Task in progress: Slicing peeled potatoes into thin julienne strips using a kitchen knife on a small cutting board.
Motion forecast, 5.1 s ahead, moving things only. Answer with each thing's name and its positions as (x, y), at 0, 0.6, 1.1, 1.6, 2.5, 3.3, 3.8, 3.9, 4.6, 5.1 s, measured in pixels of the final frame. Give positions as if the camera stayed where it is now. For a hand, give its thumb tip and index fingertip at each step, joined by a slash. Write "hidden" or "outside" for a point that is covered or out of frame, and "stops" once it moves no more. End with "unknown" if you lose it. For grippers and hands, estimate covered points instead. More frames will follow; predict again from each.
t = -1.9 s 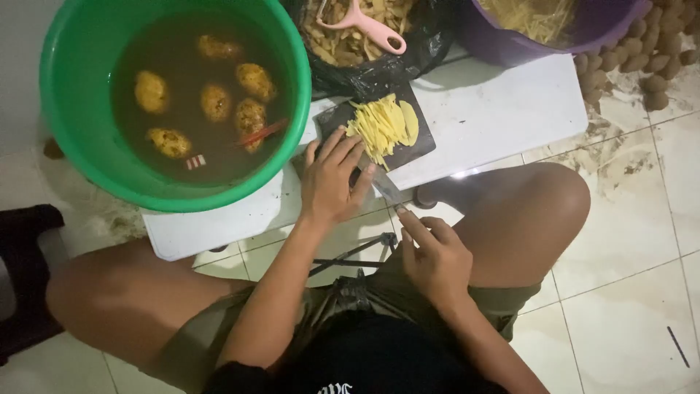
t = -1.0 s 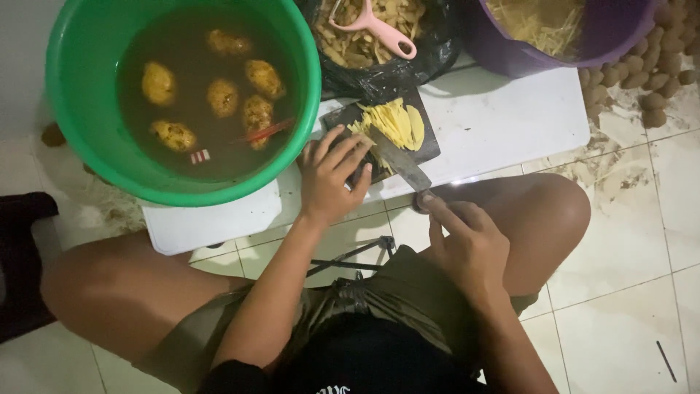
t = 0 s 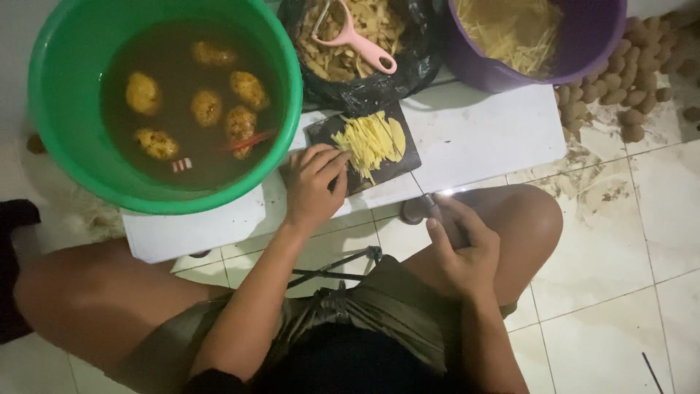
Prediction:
kitchen knife: (428, 200) (441, 175) (443, 180) (441, 180) (451, 171) (358, 206) (370, 199) stops
potato slice: (397, 137) (397, 137) (407, 152) (411, 150) hidden (314, 171) (323, 168) (322, 170) (322, 165) (323, 163)
left hand: (346, 164)/(354, 154) (385, 141)/(395, 129) (384, 136)/(398, 133) (395, 147)/(414, 136) (368, 150)/(367, 147) (309, 164)/(317, 155) (318, 155)/(330, 155) (315, 155)/(328, 157) (326, 170)/(327, 163) (325, 180)/(326, 172)
right hand: (430, 221)/(435, 195) (449, 216)/(456, 188) (450, 219)/(457, 192) (447, 217)/(456, 190) (461, 209)/(460, 184) (373, 239)/(376, 217) (385, 232)/(388, 212) (387, 232)/(388, 213) (395, 230)/(391, 212) (380, 231)/(386, 209)

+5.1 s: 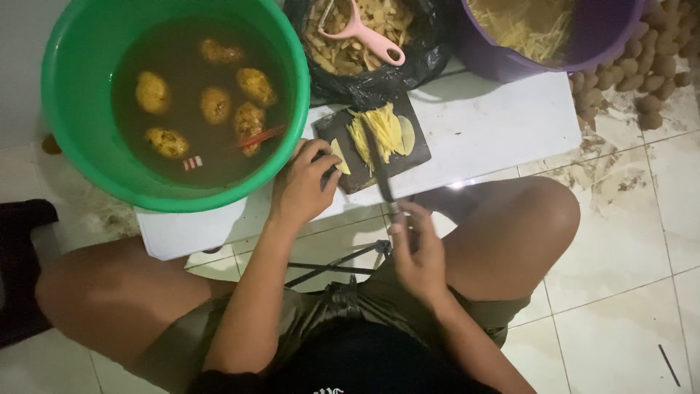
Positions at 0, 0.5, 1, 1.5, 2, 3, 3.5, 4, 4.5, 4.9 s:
kitchen knife: (386, 189) (367, 204) (365, 204) (366, 203) (363, 202) (370, 209) (366, 200) (364, 203) (363, 201) (372, 201)
right hand: (394, 225)/(400, 202) (375, 237)/(377, 214) (372, 236)/(372, 218) (374, 233)/(374, 217) (373, 234)/(371, 219) (379, 245)/(380, 229) (375, 234)/(376, 223) (374, 236)/(371, 218) (370, 232)/(369, 218) (380, 236)/(381, 228)

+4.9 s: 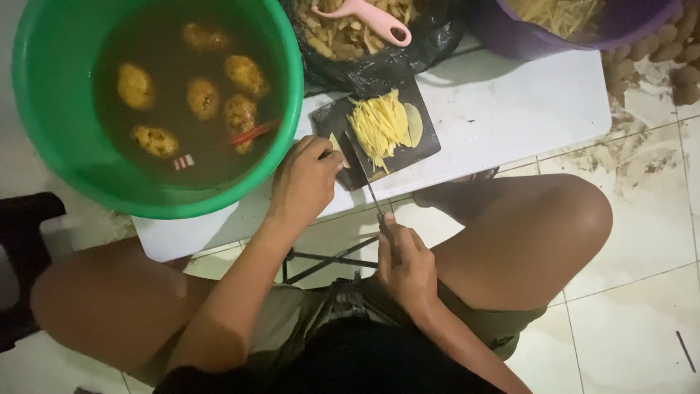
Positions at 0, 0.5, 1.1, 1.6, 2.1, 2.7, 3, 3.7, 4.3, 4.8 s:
kitchen knife: (374, 198) (363, 200) (363, 199) (363, 201) (360, 200) (366, 203) (362, 204) (370, 200) (361, 204) (359, 201)
right hand: (383, 236)/(384, 227) (372, 237)/(373, 223) (374, 236)/(375, 222) (373, 239)/(375, 229) (369, 234)/(368, 223) (375, 239)/(377, 229) (373, 240)/(371, 225) (378, 239)/(381, 227) (371, 241)/(371, 230) (370, 238)/(369, 223)

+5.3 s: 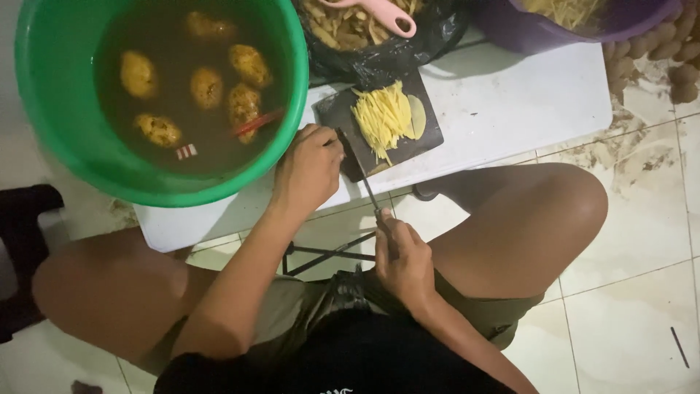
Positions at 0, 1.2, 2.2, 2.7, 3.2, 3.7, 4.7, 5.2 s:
kitchen knife: (371, 194) (370, 200) (363, 196) (372, 207) (385, 186) (386, 187) (396, 181) (499, 165)
pile of julienned potato strips: (382, 118) (382, 118) (382, 118) (382, 118) (382, 118) (382, 119) (389, 118) (406, 122)
left hand: (344, 153)/(342, 155) (341, 155)/(343, 152) (335, 155)/(337, 157) (335, 154)/(337, 154) (335, 162)/(346, 141) (363, 189)/(362, 153) (361, 165)/(369, 123) (407, 142)/(415, 129)
right hand: (378, 231)/(380, 221) (379, 236)/(381, 222) (373, 231)/(371, 218) (384, 247)/(384, 234) (394, 223)/(393, 204) (393, 224)/(392, 206) (407, 224)/(413, 199) (500, 213)/(502, 190)

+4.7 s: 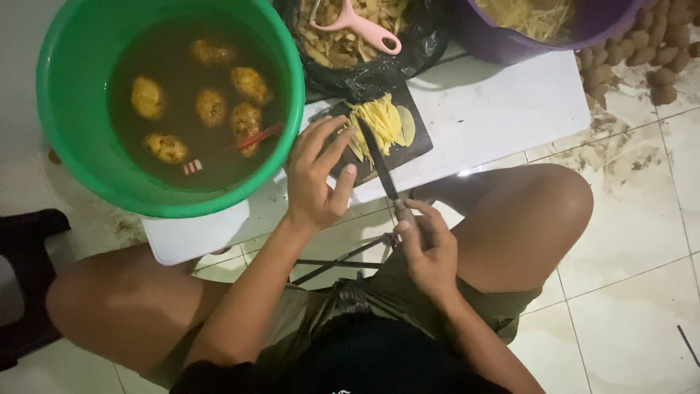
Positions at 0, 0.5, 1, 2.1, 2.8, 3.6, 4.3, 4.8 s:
kitchen knife: (388, 184) (484, 163) (476, 172) (465, 169) (449, 173) (373, 202) (383, 192) (390, 190)
pile of julienned potato strips: (376, 124) (391, 124) (391, 124) (391, 124) (391, 124) (391, 124) (375, 125) (380, 123)
potato slice: (407, 126) (407, 126) hidden (415, 145) (374, 151) (326, 158) stops
left hand: (354, 168)/(359, 130) (397, 147)/(404, 135) (400, 145)/(416, 116) (404, 157)/(418, 138) (389, 141)/(386, 132) (327, 171)/(320, 163) (324, 163)/(318, 150) (322, 164)/(318, 151)
right hand: (401, 225)/(406, 200) (488, 209)/(489, 187) (483, 215)/(482, 193) (473, 210)/(473, 190) (459, 213)/(456, 187) (387, 229)/(388, 206) (391, 222)/(396, 199) (398, 219)/(404, 196)

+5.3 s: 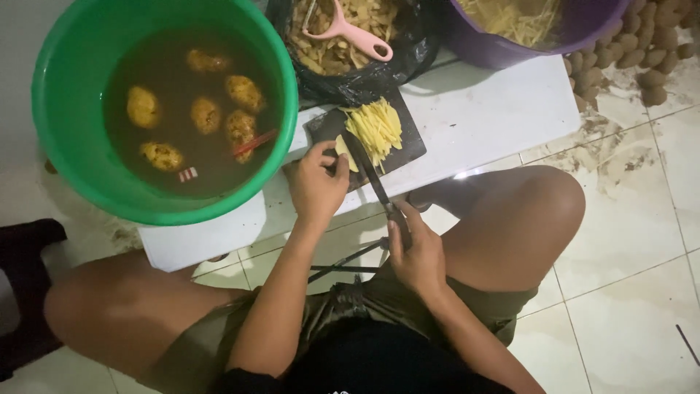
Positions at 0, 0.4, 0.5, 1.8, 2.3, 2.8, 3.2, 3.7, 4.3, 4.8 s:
kitchen knife: (381, 193) (384, 188) (384, 188) (405, 182) (418, 179) (415, 180) (406, 182) (375, 202) (372, 199) (371, 197)
left hand: (342, 160)/(335, 147) (339, 163)/(335, 151) (339, 162)/(335, 153) (389, 130)/(378, 112) (378, 126)/(371, 112) (390, 133)/(376, 120) (335, 171)/(341, 161) (341, 174)/(350, 167) (346, 169)/(347, 165) (345, 165)/(349, 161)
right hand: (394, 225)/(398, 204) (397, 222)/(400, 200) (396, 223)/(399, 201) (426, 212)/(414, 193) (433, 213)/(427, 192) (431, 213)/(425, 192) (419, 222)/(419, 196) (387, 239)/(386, 216) (382, 233)/(378, 214) (384, 233)/(378, 215)

